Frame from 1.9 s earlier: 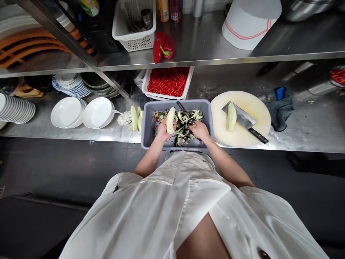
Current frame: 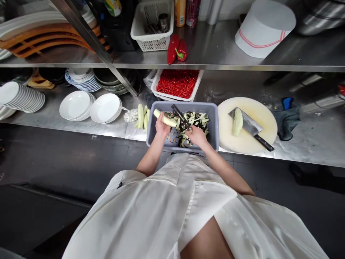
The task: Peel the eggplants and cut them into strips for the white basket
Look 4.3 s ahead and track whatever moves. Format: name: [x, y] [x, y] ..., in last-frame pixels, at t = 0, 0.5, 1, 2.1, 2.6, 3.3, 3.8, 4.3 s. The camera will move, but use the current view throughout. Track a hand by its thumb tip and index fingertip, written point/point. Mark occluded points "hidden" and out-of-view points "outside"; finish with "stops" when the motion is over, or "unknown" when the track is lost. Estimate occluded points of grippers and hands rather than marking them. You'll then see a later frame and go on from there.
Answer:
slim peeled eggplant: [165, 119] [142, 119] [141, 110] [141, 116] stops
plump eggplant: hidden hidden hidden hidden hidden [238, 113] [195, 120] [177, 122]
dark peeling knife with wooden handle: [181, 117] [202, 119] [204, 130] [259, 115] [259, 115] [259, 115] [256, 121] [231, 116]
left hand: [163, 111]/[165, 112] [136, 113]/[138, 114] [148, 116]/[146, 112] [178, 135]/[176, 134] unknown
right hand: [186, 132]/[187, 131] [194, 133]/[198, 135] [201, 143]/[207, 146] [281, 93]/[279, 96] unknown

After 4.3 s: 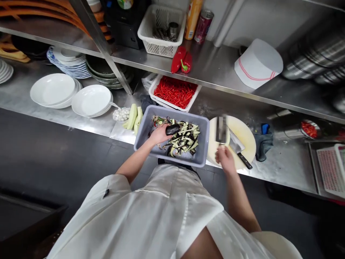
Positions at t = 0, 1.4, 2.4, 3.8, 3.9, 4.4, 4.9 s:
plump eggplant: [170, 130] [181, 125] [176, 144] [182, 139] [178, 137] [173, 134] [174, 137]
dark peeling knife with wooden handle: [222, 134] [192, 120] [194, 116] [196, 118] [193, 118] [169, 139] [181, 121]
left hand: [172, 136]/[170, 126] [180, 132]/[180, 121] [181, 145]/[180, 138] [181, 135]/[184, 136] [176, 130]/[181, 133] [171, 129]/[176, 133] [173, 131]/[173, 129]
right hand: [220, 146]/[218, 149] [193, 135]/[196, 137] [188, 132]/[194, 132] [187, 135]/[190, 128] [188, 134]/[191, 129] [182, 144]/[181, 143] [178, 132]/[181, 138]

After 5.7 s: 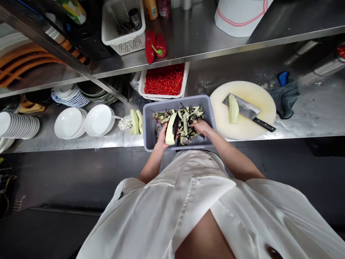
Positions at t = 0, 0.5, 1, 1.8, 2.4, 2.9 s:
dark peeling knife with wooden handle: [187, 121] [181, 114] [187, 121] [174, 127] [184, 116] [185, 108]
left hand: [168, 122]/[177, 124] [165, 118]/[172, 118] [172, 121]/[178, 122] unknown

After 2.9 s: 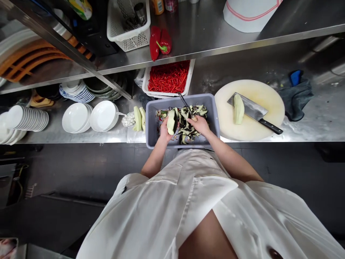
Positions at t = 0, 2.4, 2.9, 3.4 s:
dark peeling knife with wooden handle: [187, 107] [180, 117] [175, 131] [179, 113]
right hand: [186, 120]/[192, 123] [187, 126]/[192, 127] [189, 131]/[189, 129] [190, 122]/[192, 123]

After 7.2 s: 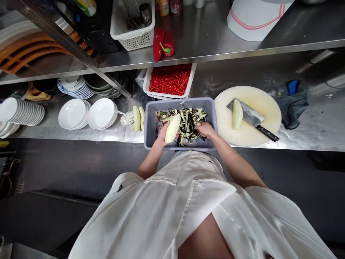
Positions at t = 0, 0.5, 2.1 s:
plump eggplant: [172, 128] [171, 126] [155, 135]
dark peeling knife with wooden handle: [191, 124] [188, 124] [198, 116]
left hand: [172, 122]/[178, 126] [175, 133]/[172, 124] [156, 132]/[157, 128]
right hand: [194, 129]/[197, 131] [193, 131]/[194, 133] [187, 131]/[189, 137]

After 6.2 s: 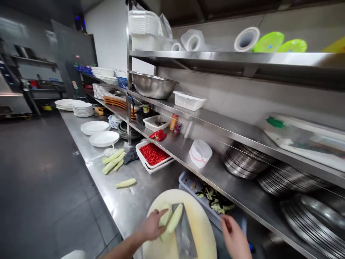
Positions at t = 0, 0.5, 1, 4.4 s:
empty white perforated basket: [189, 100] [185, 98] [189, 88] hidden
left hand: [162, 230]/[166, 209] [144, 210]/[152, 203] [133, 191]/[137, 193] [150, 185]/[155, 189]
right hand: [214, 208]/[213, 206] [186, 103]/[192, 94] [187, 114]/[187, 112] unknown

